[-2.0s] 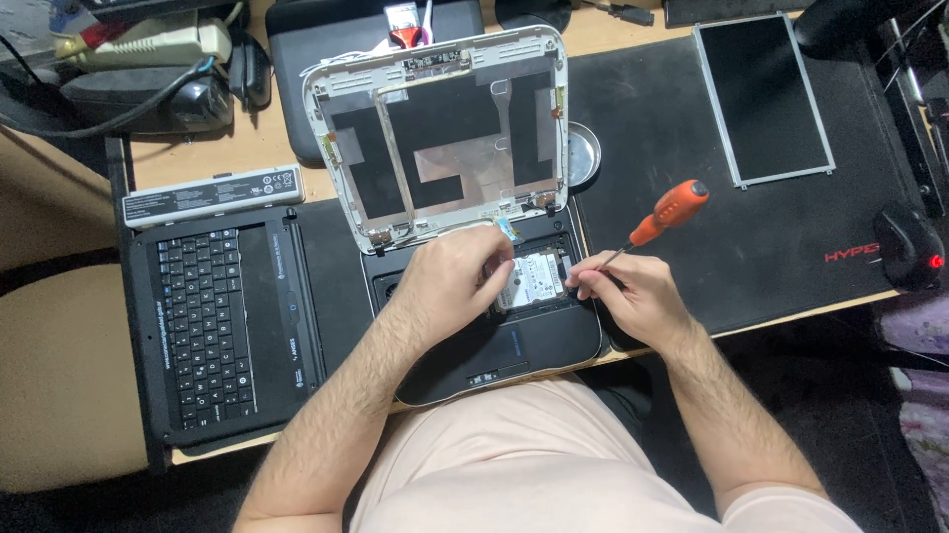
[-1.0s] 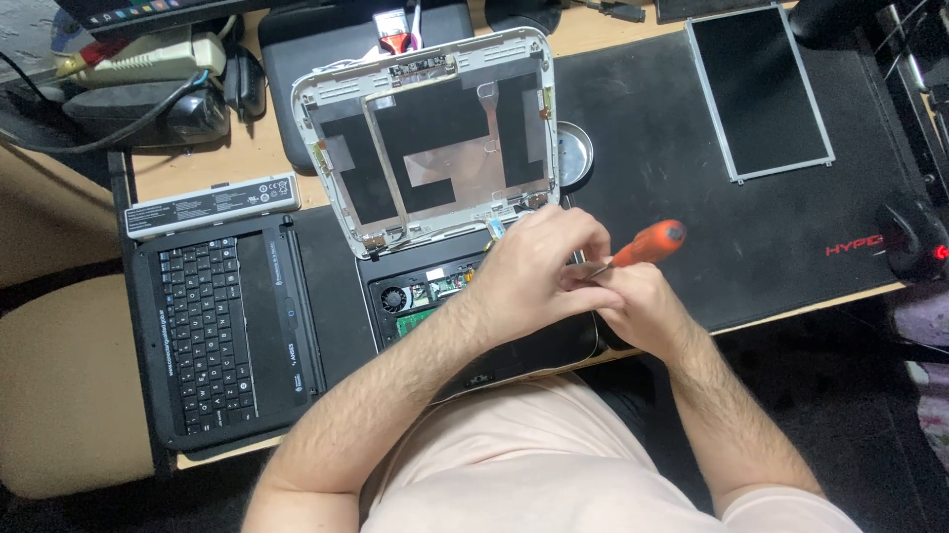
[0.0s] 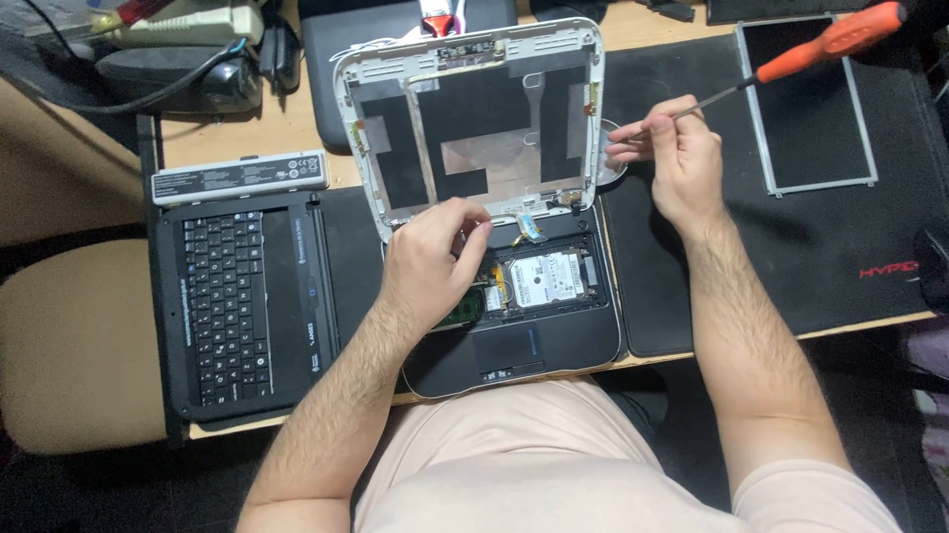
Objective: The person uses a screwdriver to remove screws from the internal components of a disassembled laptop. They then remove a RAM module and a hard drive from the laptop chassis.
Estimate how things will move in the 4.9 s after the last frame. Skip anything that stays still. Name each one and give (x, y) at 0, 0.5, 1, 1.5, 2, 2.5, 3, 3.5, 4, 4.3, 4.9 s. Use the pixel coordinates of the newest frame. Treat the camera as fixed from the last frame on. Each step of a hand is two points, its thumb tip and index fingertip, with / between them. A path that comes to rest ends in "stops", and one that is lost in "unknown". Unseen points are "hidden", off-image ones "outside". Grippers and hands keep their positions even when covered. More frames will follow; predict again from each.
orange-handled screwdriver: (749, 81) (763, 103) (492, 213) (476, 263) (476, 273) (472, 275) (478, 274) (593, 191) (546, 274) (545, 277) (536, 286)
left hand: (482, 225)/(485, 224) (454, 218)/(461, 213) (473, 288)/(457, 281) (447, 282)/(448, 270) (457, 291)/(455, 283) (453, 291)/(453, 283) (461, 294)/(471, 274) (463, 278)/(452, 280) (486, 310)/(486, 307) (485, 311)/(485, 308) (529, 299)/(562, 277)
right hand: (658, 112)/(645, 129) (659, 147)/(636, 164) (535, 268)/(524, 262) (522, 257)/(505, 228) (514, 303)/(512, 293) (502, 299)/(506, 291) (520, 251)/(507, 243) (548, 230)/(548, 231) (515, 295)/(510, 294) (515, 296)/(509, 293) (525, 295)/(521, 294)

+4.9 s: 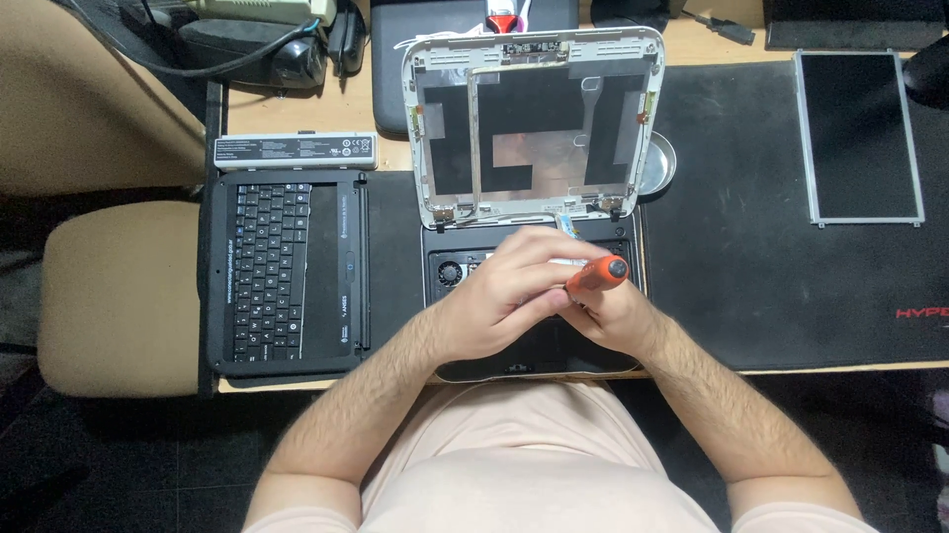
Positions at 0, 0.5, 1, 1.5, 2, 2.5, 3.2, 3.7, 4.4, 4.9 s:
orange-handled screwdriver: (572, 284) (577, 280) (572, 286) (570, 284) (579, 281) (598, 269) (826, 127) (833, 119) (810, 100) (791, 92)
small white-labelled wireless card: (524, 293) (524, 293) (524, 293) (524, 293) (524, 293) (524, 293) (524, 293) (524, 293) (527, 289) (507, 281)
left hand: (571, 291)/(605, 274) (589, 307)/(568, 293) (573, 296)/(567, 296) (567, 289)/(575, 291) (526, 270)/(522, 273) (516, 307)/(518, 301) (518, 304)/(516, 295) (517, 305)/(516, 291) (531, 302)/(526, 280) (512, 294)/(503, 272)
right hand: (556, 295)/(553, 293) (530, 297)/(540, 301) (534, 302)/(539, 307) (524, 298)/(533, 303) (539, 294)/(521, 287) (547, 292)/(527, 284) (726, 131)/(695, 150) (752, 124)/(716, 131) (728, 138)/(700, 155) (715, 145)/(711, 130)

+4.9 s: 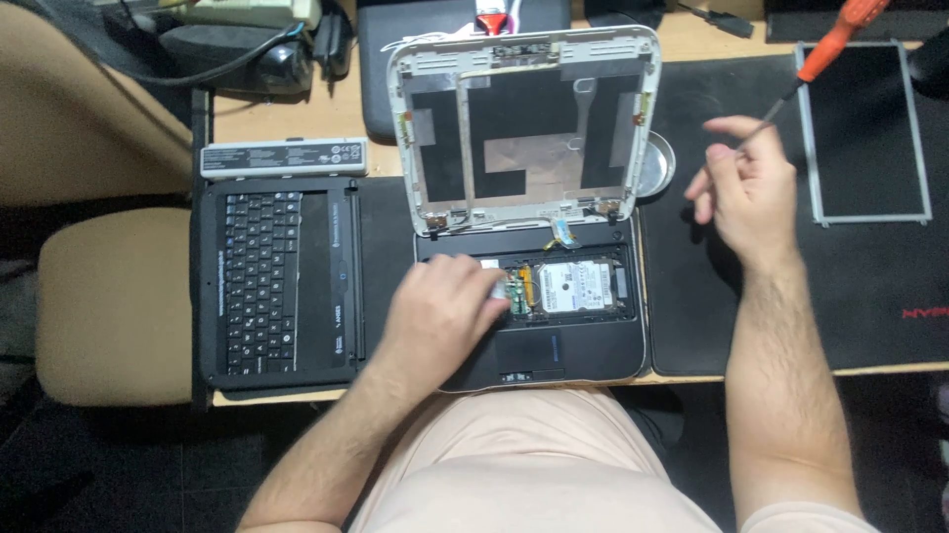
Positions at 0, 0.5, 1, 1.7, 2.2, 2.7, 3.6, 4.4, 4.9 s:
orange-handled screwdriver: (790, 90) (765, 117) (717, 209) (712, 217) stops
small white-labelled wireless card: (500, 290) (390, 267) (381, 259) stops
green RAM module: hidden (475, 311) (475, 311) (475, 311) (472, 312) (474, 313) (465, 334) (388, 305) (385, 299)
left hand: (506, 303)/(496, 280) (393, 280)/(380, 263) (454, 310)/(445, 291) (441, 305)/(442, 279) (436, 305)/(443, 285) (433, 307)/(448, 300) (451, 337)/(456, 335) (398, 333)/(395, 295) (396, 319)/(393, 286)
right hand: (713, 146)/(709, 130) (719, 180)/(722, 151) (704, 260)/(701, 228) (523, 323)/(513, 312) (508, 320)/(509, 305) (506, 310)/(512, 299) (475, 314)/(472, 312) (493, 298)/(484, 292) (518, 279)/(513, 281)

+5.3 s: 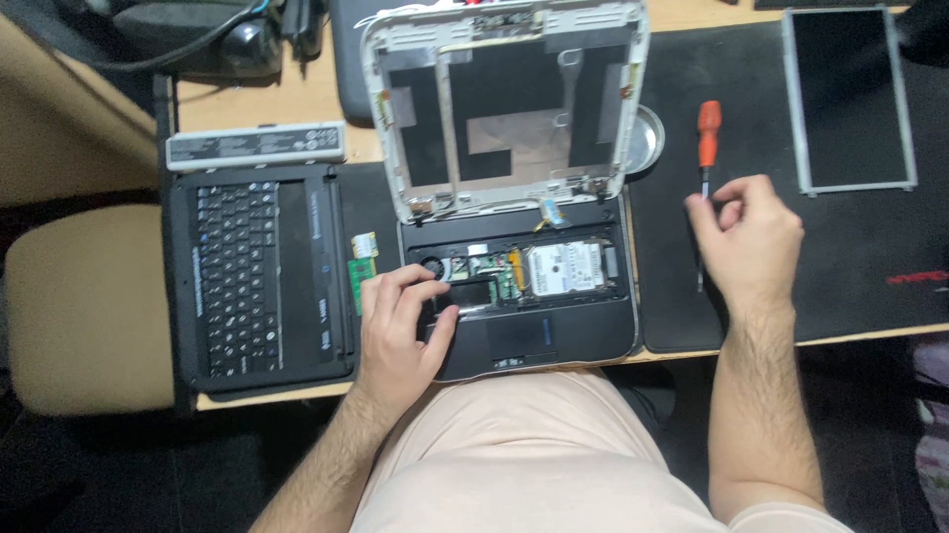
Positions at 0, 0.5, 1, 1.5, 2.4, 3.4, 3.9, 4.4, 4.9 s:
orange-handled screwdriver: (704, 190) (701, 185) (758, 159) (759, 164) (629, 217) (632, 274) (642, 262) (637, 257) (735, 251)
left hand: (451, 304)/(443, 289) (433, 288)/(440, 285) (477, 303)/(469, 293) (513, 278)/(510, 255) (514, 297)/(507, 272) (515, 300)/(510, 271) (515, 301)/(510, 270) (516, 301)/(509, 270) (498, 259)/(501, 253)
right hand: (697, 200)/(720, 202) (697, 196)/(699, 214) (740, 175)/(744, 184) (735, 182)/(740, 187) (539, 252)/(554, 243) (537, 266)/(554, 270) (538, 252)/(556, 258) (531, 253)/(548, 254) (633, 219)/(663, 197)

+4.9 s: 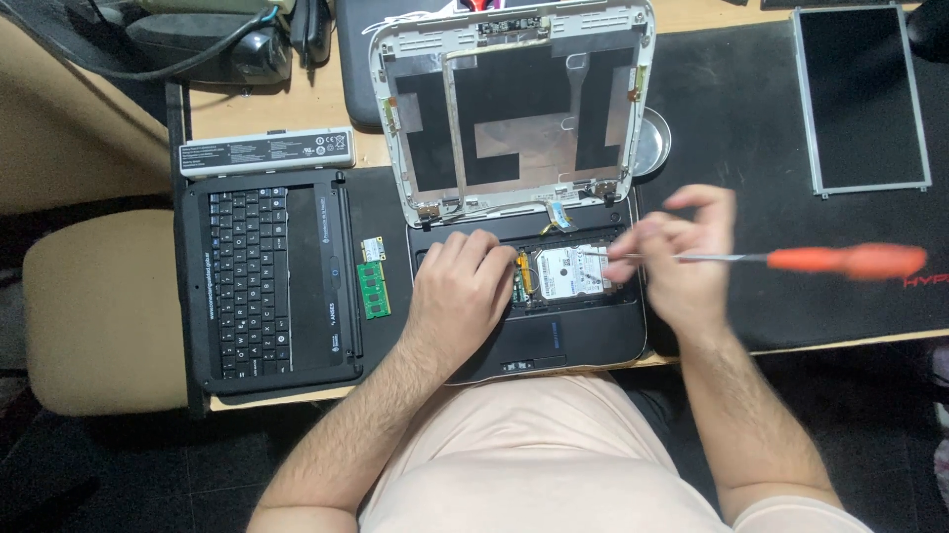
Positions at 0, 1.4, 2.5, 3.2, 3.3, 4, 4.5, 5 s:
orange-handled screwdriver: (749, 258) (736, 190) stops
left hand: (507, 265)/(510, 258) (515, 316)/(506, 260) (516, 320)/(501, 241) stops
right hand: (644, 225)/(675, 203) (613, 267)/(628, 275) (626, 258)/(626, 272) (597, 276)/(594, 232) (601, 270)/(595, 232) (602, 255)/(591, 233) (606, 254)/(595, 232) (609, 251)/(596, 232)

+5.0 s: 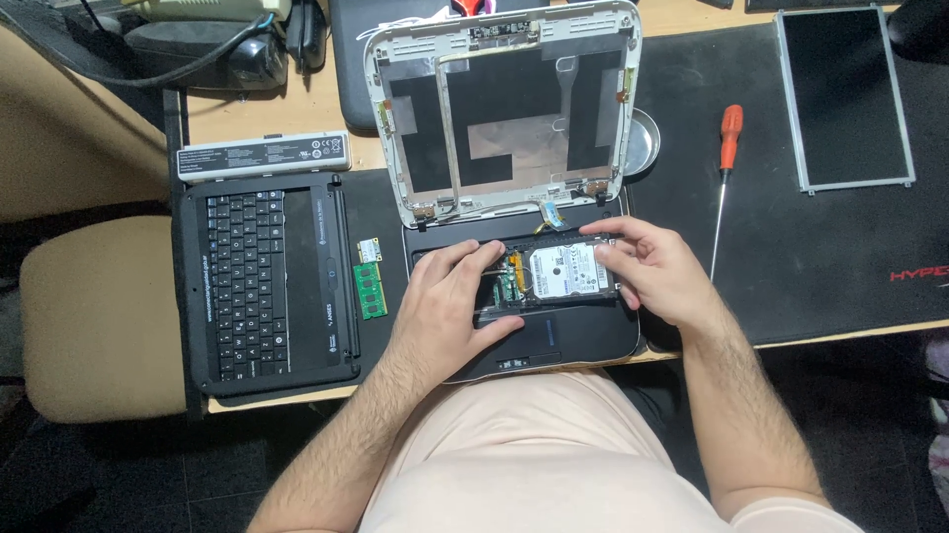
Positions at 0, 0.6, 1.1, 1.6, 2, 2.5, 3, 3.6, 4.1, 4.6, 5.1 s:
orange-handled screwdriver: (724, 190) (724, 190) (724, 190) (724, 190) (763, 179) (594, 279) (575, 293) (549, 299) (543, 292) stops
left hand: (511, 317)/(496, 245) (513, 319)/(500, 248) (514, 320)/(501, 250) (521, 322)/(506, 276) (519, 322)/(502, 289) (521, 322)/(503, 288) (520, 322)/(502, 288) (543, 314)/(564, 274) (581, 323)/(576, 289) (570, 311)/(556, 297) (553, 300)/(551, 284)
right hand: (603, 250)/(590, 231) (617, 254)/(620, 235) (607, 266)/(604, 246) (705, 216)/(742, 219) (748, 209)/(752, 220) (552, 291)/(557, 281) (537, 301)/(539, 295) (535, 308)/(534, 311) (516, 310)/(536, 312) (523, 300)/(539, 319) (521, 295)/(524, 311)

